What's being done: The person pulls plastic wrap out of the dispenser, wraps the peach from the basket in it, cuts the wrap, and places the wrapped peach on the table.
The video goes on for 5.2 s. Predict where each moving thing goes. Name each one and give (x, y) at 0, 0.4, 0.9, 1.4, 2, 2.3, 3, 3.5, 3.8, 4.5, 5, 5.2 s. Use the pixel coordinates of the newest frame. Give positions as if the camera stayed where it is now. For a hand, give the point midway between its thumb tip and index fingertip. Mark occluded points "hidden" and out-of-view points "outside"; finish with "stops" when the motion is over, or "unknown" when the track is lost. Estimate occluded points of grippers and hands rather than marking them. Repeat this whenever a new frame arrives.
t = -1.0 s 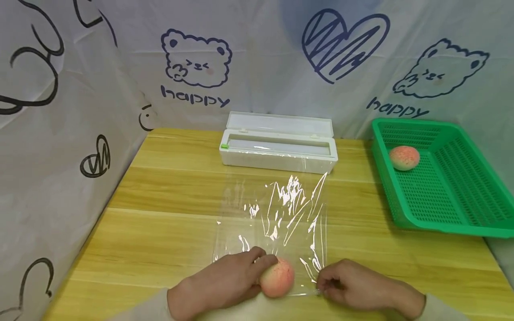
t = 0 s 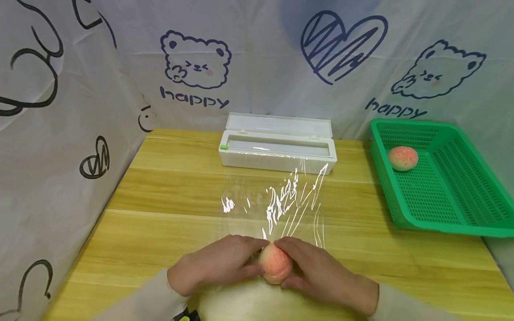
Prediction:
pink and yellow peach: (275, 264) (273, 257) (274, 252) (275, 249) (272, 239) (274, 235) (278, 224) (274, 218) (274, 212) (279, 203) (279, 195) (277, 191)
clear plastic wrap sheet: (274, 217) (272, 211) (273, 208) (273, 206) (273, 199) (273, 195) (274, 190) (275, 187) (274, 185) (277, 183) (278, 179) (277, 177)
left hand: (267, 252) (267, 247) (262, 231) (276, 244) (274, 234) (271, 221) (279, 220) (272, 211) (275, 204) (276, 202) (279, 192) (278, 189)
right hand: (275, 259) (273, 247) (274, 240) (276, 237) (267, 244) (269, 233) (274, 219) (276, 219) (276, 212) (278, 196) (285, 183) (277, 190)

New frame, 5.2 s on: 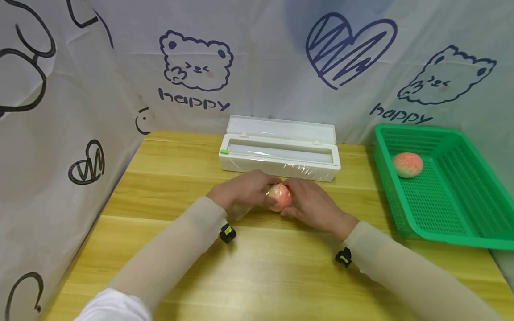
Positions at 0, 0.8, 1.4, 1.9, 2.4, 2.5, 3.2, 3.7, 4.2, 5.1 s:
pink and yellow peach: (279, 197) (279, 186) (280, 182) (281, 183) stops
clear plastic wrap sheet: (279, 184) (271, 180) (279, 177) (280, 179) (279, 181) (279, 180) (245, 180) stops
left hand: (280, 195) (240, 172) (277, 179) (277, 178) (275, 178) (274, 176) (228, 149) stops
right hand: (279, 196) (279, 187) (279, 179) (282, 180) (280, 181) (280, 180) (274, 154) (250, 144) (225, 149) (227, 155)

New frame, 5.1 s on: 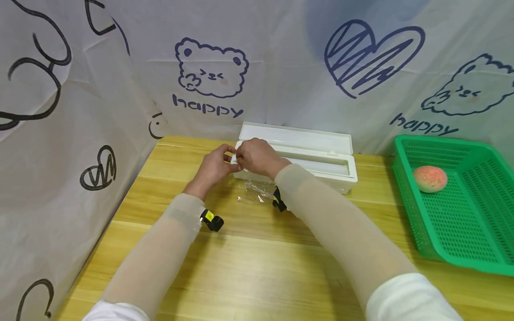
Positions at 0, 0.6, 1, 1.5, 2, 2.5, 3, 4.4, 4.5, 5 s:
clear plastic wrap sheet: (257, 192) (257, 192) (257, 192) (257, 192) (257, 192) (257, 192) (257, 192) (257, 192) (257, 192) (294, 191)
left hand: (238, 160) (239, 160) (240, 157) (240, 157) (240, 158) (240, 158) (241, 157) (241, 155) (246, 157) (284, 192)
right hand: (238, 162) (239, 161) (239, 161) (240, 162) (254, 163) (278, 166) (312, 172) (339, 163) (329, 164) (292, 189)

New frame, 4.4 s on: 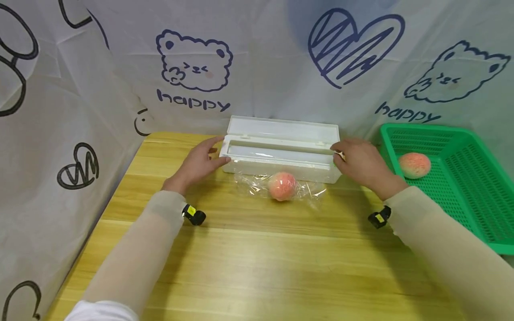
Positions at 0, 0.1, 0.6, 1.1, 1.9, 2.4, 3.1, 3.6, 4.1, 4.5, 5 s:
clear plastic wrap sheet: (280, 186) (280, 186) (281, 183) (282, 192) (278, 197) (284, 194) (293, 194) (294, 195) (292, 196) (284, 193) (288, 192)
left hand: (229, 149) (234, 151) (273, 184) (277, 191) (276, 188) (283, 191) (281, 192) (280, 193) stops
right hand: (326, 154) (316, 156) (281, 182) (283, 193) (279, 197) (277, 192) (306, 182) (316, 178) (312, 173) (283, 196) (290, 187)

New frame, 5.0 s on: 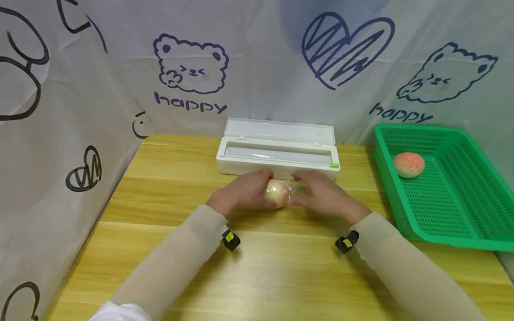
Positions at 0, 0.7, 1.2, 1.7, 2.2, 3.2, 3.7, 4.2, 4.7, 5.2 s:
pink and yellow peach: (277, 193) (267, 176) (278, 186) (279, 186) (282, 190) (290, 193) (288, 189) (288, 188) (293, 193) (294, 195)
clear plastic wrap sheet: (284, 192) (270, 177) (277, 187) (278, 189) (282, 190) (290, 191) (292, 186) (288, 188) (289, 192) (291, 195)
left hand: (273, 192) (263, 176) (274, 185) (275, 186) (278, 188) (283, 191) (281, 188) (279, 186) (284, 189) (285, 190)
right hand: (286, 187) (321, 160) (314, 147) (306, 154) (308, 157) (291, 171) (310, 165) (281, 175) (285, 182) (282, 189)

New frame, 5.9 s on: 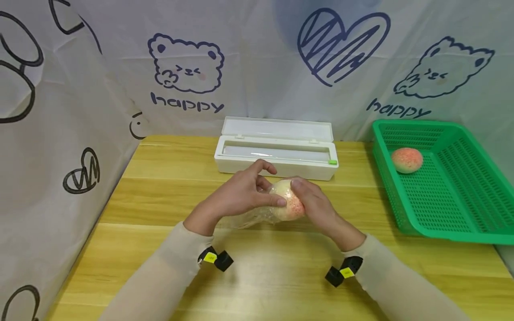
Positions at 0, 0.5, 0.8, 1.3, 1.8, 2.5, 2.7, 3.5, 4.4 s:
pink and yellow peach: (288, 200) (285, 203) (285, 205) (285, 197) (278, 191) (269, 189) (263, 184) (274, 210) (275, 214)
clear plastic wrap sheet: (275, 207) (273, 210) (276, 211) (275, 205) (278, 211) (292, 200) (290, 184) (287, 199) (282, 194)
left hand: (279, 186) (278, 188) (278, 191) (279, 186) (274, 181) (269, 185) (265, 182) (274, 207) (272, 211)
right hand: (284, 182) (281, 183) (279, 181) (289, 167) (284, 177) (308, 162) (319, 158) (301, 170) (300, 166)

